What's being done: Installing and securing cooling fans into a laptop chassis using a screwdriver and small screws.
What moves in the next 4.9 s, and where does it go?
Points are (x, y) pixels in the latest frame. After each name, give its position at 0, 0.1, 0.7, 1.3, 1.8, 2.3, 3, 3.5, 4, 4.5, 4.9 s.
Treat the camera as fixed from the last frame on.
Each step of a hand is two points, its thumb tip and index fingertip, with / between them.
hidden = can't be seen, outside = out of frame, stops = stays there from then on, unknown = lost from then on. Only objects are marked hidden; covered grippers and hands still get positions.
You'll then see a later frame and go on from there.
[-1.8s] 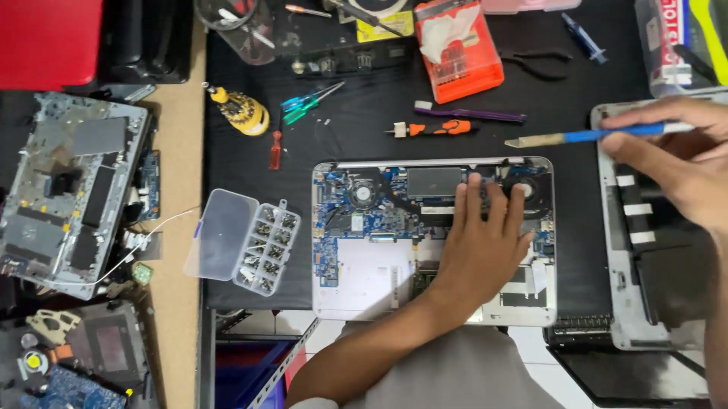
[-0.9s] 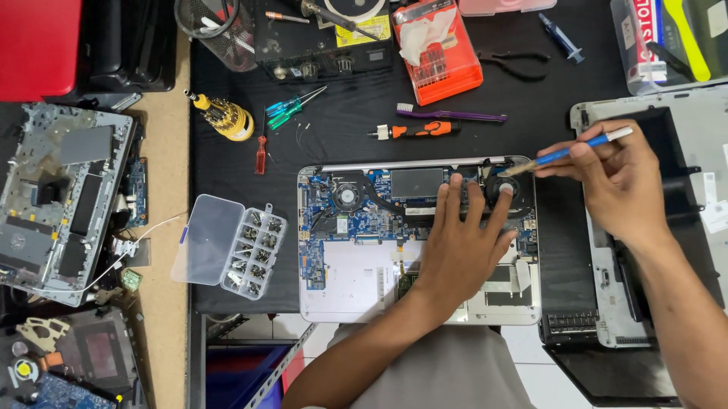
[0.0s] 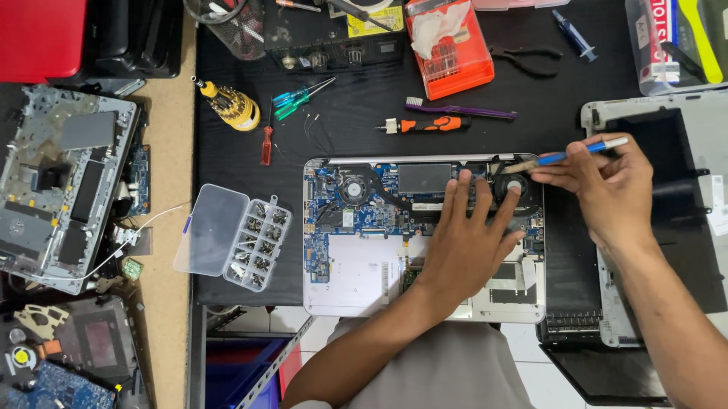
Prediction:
blue-handled craft knife: (564, 156) (564, 156) (566, 157) (566, 164) (569, 166) (568, 168) (569, 169) (568, 161) (586, 162) (624, 189) (578, 182)
left hand: (523, 233)/(516, 190) (524, 234)/(517, 190) (507, 214)/(507, 185) (468, 207)/(484, 190) (463, 205)/(480, 196) (469, 194)/(485, 189) (518, 224)/(509, 195) (545, 246)/(526, 198) (557, 258)/(545, 199) (510, 197)/(519, 177) (507, 190)/(492, 149)
right hand: (574, 140)/(580, 147) (575, 140)/(581, 147) (576, 144)/(588, 148) (579, 152)/(589, 155) (577, 159)/(588, 162) (577, 161)/(590, 165) (575, 163)/(586, 167) (575, 149)/(585, 156) (599, 151)/(611, 158) (603, 162)/(620, 178) (523, 200)/(544, 185)

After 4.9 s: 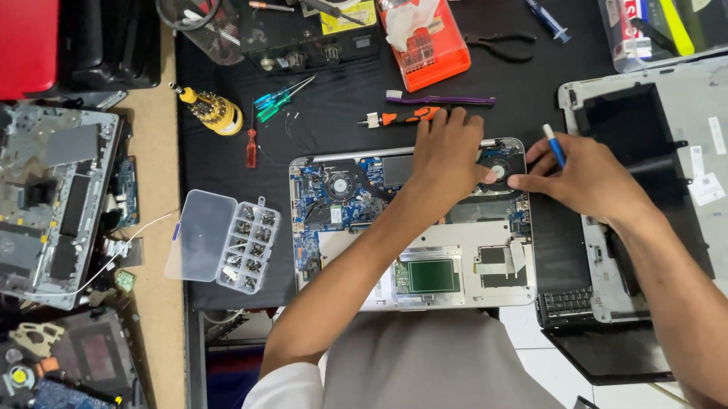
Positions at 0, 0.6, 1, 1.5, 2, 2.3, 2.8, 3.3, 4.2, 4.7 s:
blue-handled craft knife: (562, 161) (548, 157) (541, 156) (546, 156) (547, 155) (548, 149) (558, 156) (558, 156) (553, 126) (525, 120)
left hand: (494, 176)/(476, 136) (490, 173)/(477, 136) (489, 184)/(479, 139) (491, 183)/(483, 124) (490, 176)/(490, 120) (494, 179)/(489, 120) (479, 171)/(484, 134) (473, 169)/(486, 148) (469, 214)/(496, 189) (478, 221)/(491, 188)
right hand: (509, 184)/(529, 168) (505, 179)/(531, 177) (505, 178)/(528, 174) (506, 181)/(533, 176) (506, 180)/(527, 179) (508, 181)/(528, 176) (510, 184)/(531, 179) (508, 184)/(530, 178) (555, 131)/(547, 117) (528, 124)/(536, 105)

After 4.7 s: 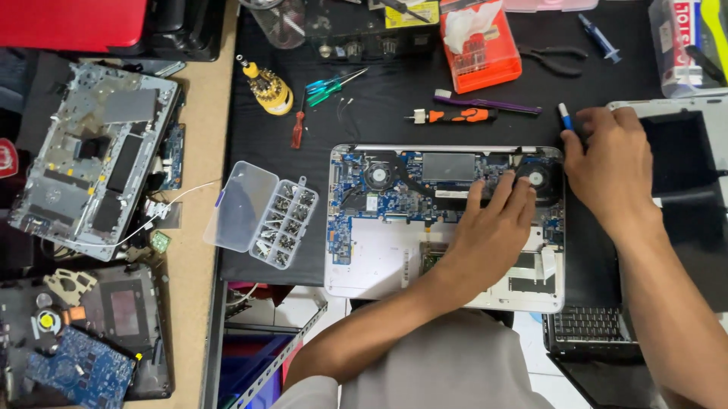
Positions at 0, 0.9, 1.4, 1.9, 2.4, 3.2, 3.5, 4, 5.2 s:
orange and black screwdriver: (454, 116) (491, 117) (669, 168) (588, 160) (544, 194) (533, 207) (573, 194) (623, 156) (608, 155)
left hand: (514, 222)/(531, 191) (387, 222)/(406, 211) (481, 217)/(510, 192) (495, 184)/(507, 185) (502, 181)/(507, 180) (492, 186)/(508, 184) (517, 194)/(527, 179) (512, 211)/(532, 178) (529, 221)/(547, 185)
right hand: (570, 136)/(580, 118) (510, 115)/(508, 110) (636, 196)/(646, 197) (561, 197)/(570, 192) (536, 215)/(542, 189) (529, 224)/(541, 201) (554, 224)/(560, 205) (589, 193)/(593, 191) (588, 192)/(598, 186)

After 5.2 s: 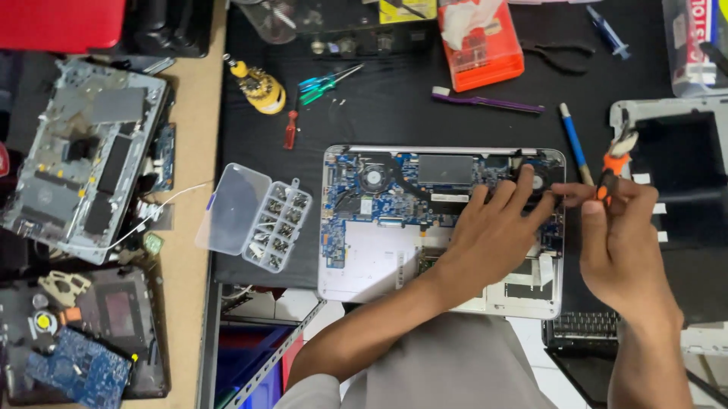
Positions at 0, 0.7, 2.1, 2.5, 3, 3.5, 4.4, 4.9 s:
orange and black screwdriver: (613, 166) (470, 241) (306, 231) (309, 231) (303, 232) (307, 231) (306, 241) (279, 225)
left hand: (529, 228)/(549, 193) (273, 253)/(281, 247) (256, 281)/(260, 274) (246, 285)/(251, 275) (245, 286)/(252, 277) (244, 286)/(248, 270) (243, 282)/(248, 265) (241, 281)/(251, 271)
right hand: (590, 204)/(601, 197) (479, 258)/(474, 242) (292, 232)/(310, 228) (298, 236)/(301, 235) (292, 238)/(304, 227) (293, 231)/(294, 241) (290, 241)/(301, 242) (281, 231)/(279, 229)

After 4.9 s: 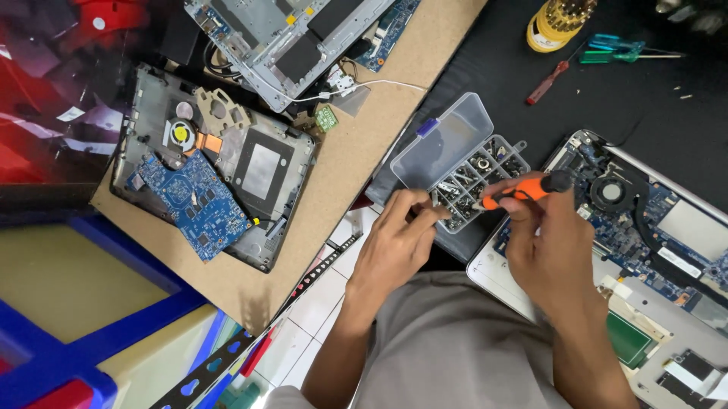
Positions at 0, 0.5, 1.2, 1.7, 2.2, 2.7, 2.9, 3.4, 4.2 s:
orange and black screwdriver: (522, 191) (506, 187) (553, 183) (559, 183) stops
left hand: (424, 217)/(445, 215) (426, 215)/(446, 211) (481, 222)/(480, 198) (475, 214)/(475, 200) (473, 213)/(475, 203) (479, 222)/(478, 199) (480, 224)/(480, 202) (481, 222)/(482, 200) (472, 217)/(475, 204)
right hand: (520, 198)/(518, 195) (499, 196)/(500, 186) (568, 175)/(554, 177) (570, 175)/(555, 177) (574, 179)/(559, 181) stops

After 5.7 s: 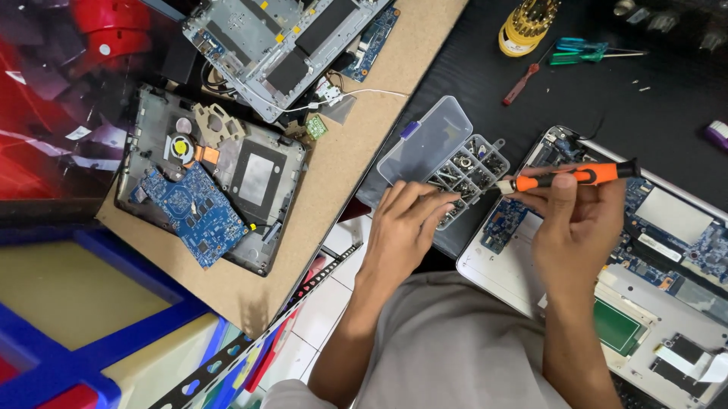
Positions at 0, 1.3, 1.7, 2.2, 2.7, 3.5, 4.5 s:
orange and black screwdriver: (565, 177) (552, 191) (526, 197) (534, 195) (500, 187) (548, 189) (548, 183)
left hand: (446, 206)/(458, 195) (452, 207)/(450, 197) (445, 206)/(448, 200) (422, 205)/(442, 200) (426, 203)/(444, 211) (460, 199)/(460, 177) (475, 195)/(478, 190)
right hand: (565, 172)/(564, 171) (539, 185)/(557, 189) (512, 187)/(532, 189) (522, 188)/(545, 187) (478, 181)/(505, 172) (548, 183)/(551, 180) (549, 178)/(554, 175)

